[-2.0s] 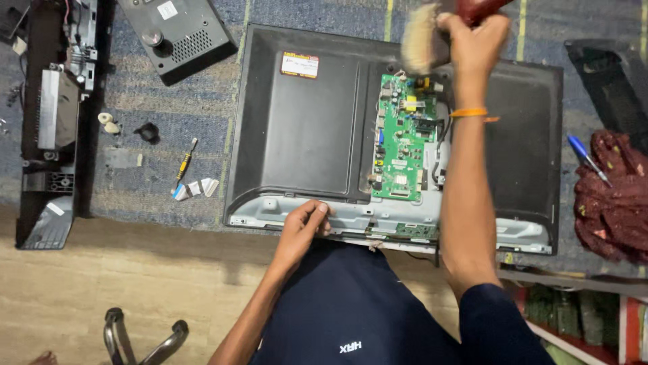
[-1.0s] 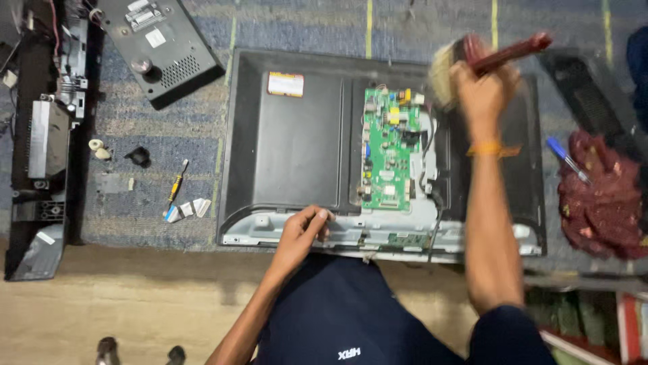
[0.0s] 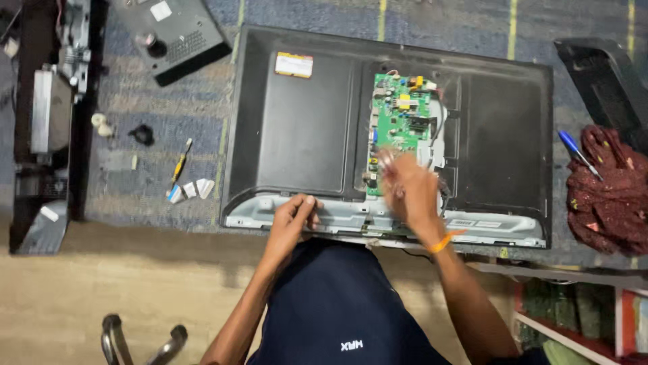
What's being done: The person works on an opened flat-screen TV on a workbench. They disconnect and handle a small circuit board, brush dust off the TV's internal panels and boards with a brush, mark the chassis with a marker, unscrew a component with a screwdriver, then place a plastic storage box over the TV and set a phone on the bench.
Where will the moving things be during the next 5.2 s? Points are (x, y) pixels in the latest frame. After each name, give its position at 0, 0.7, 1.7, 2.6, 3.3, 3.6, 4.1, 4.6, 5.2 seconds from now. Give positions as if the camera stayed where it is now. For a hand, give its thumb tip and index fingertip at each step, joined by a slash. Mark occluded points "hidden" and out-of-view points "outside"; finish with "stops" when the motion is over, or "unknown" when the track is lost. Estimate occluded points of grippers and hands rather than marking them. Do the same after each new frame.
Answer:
paint brush with red handle: (390, 177) (429, 134) (421, 28) (405, 19) (354, 164) (405, 175) (373, 157) (354, 93) (328, 183)
left hand: (311, 201)/(321, 210) (264, 186)/(276, 187) (257, 200)/(273, 203) (288, 194)/(301, 201) (220, 206)/(234, 206) (245, 204)/(257, 205) (260, 236)/(274, 235) (262, 282)/(274, 277) (220, 265)/(236, 262)
right hand: (398, 157)/(402, 154) (410, 131)/(425, 103) (430, 26)/outside (392, 26)/(398, 13) (340, 176)/(325, 151) (374, 164)/(371, 149) (356, 171)/(350, 164) (351, 113)/(340, 108) (313, 180)/(312, 161)

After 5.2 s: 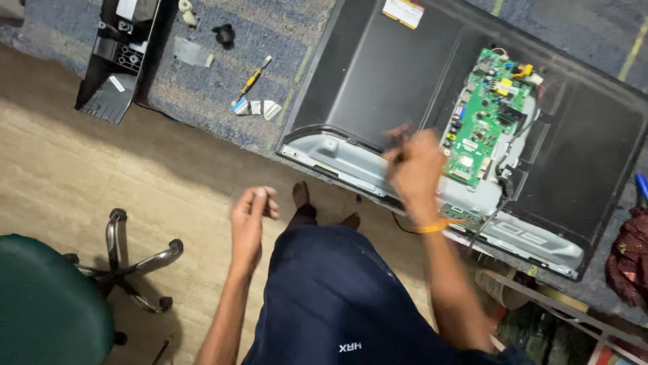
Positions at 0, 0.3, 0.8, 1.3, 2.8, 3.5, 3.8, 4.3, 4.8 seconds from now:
paint brush with red handle: (398, 144) (423, 196) (311, 199) (575, 287) outside outside outside outside outside
left hand: (262, 190)/(276, 193) (238, 163)/(251, 168) (186, 137)/(196, 137) (257, 118)/(261, 119) (382, 224)/(380, 213) (329, 234)/(330, 228) (321, 238)/(324, 233) (332, 198)/(334, 192) (318, 135)/(321, 129)
right hand: (384, 136)/(390, 116) (400, 170)/(405, 153) (302, 183)/(296, 166) (539, 264)/(570, 261) outside (578, 34)/(581, 31) (579, 15)/(582, 3) outside outside/(543, 8)

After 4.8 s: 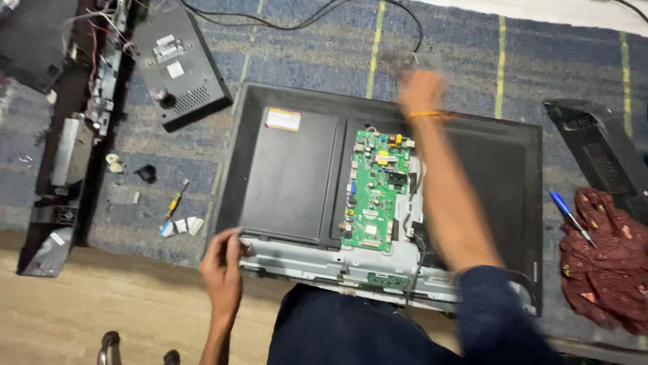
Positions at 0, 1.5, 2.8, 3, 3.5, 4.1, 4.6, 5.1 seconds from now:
paint brush with red handle: (403, 67) (186, 172) (236, 255) (236, 255) (236, 255) hidden hidden hidden
marker pen: (573, 218) (573, 218) (416, 326) (468, 357) (463, 288) (442, 264) (437, 268) (439, 271)
blue marker cap: (560, 202) (560, 202) (327, 311) (255, 296) hidden hidden hidden hidden
left hand: (235, 239)/(240, 231) (150, 182)/(156, 175) (325, 316)/(333, 305) (258, 285)/(264, 279) (211, 247)/(205, 255) (166, 236)/(165, 247) (158, 239)/(167, 245) (151, 235)/(153, 236)
right hand: (403, 68)/(413, 79) (502, 174)/(505, 168) (414, 330)/(408, 313) (461, 321)/(446, 308) (452, 270)/(433, 251) (410, 257)/(413, 250) (403, 261)/(407, 258) (409, 263)/(413, 259)

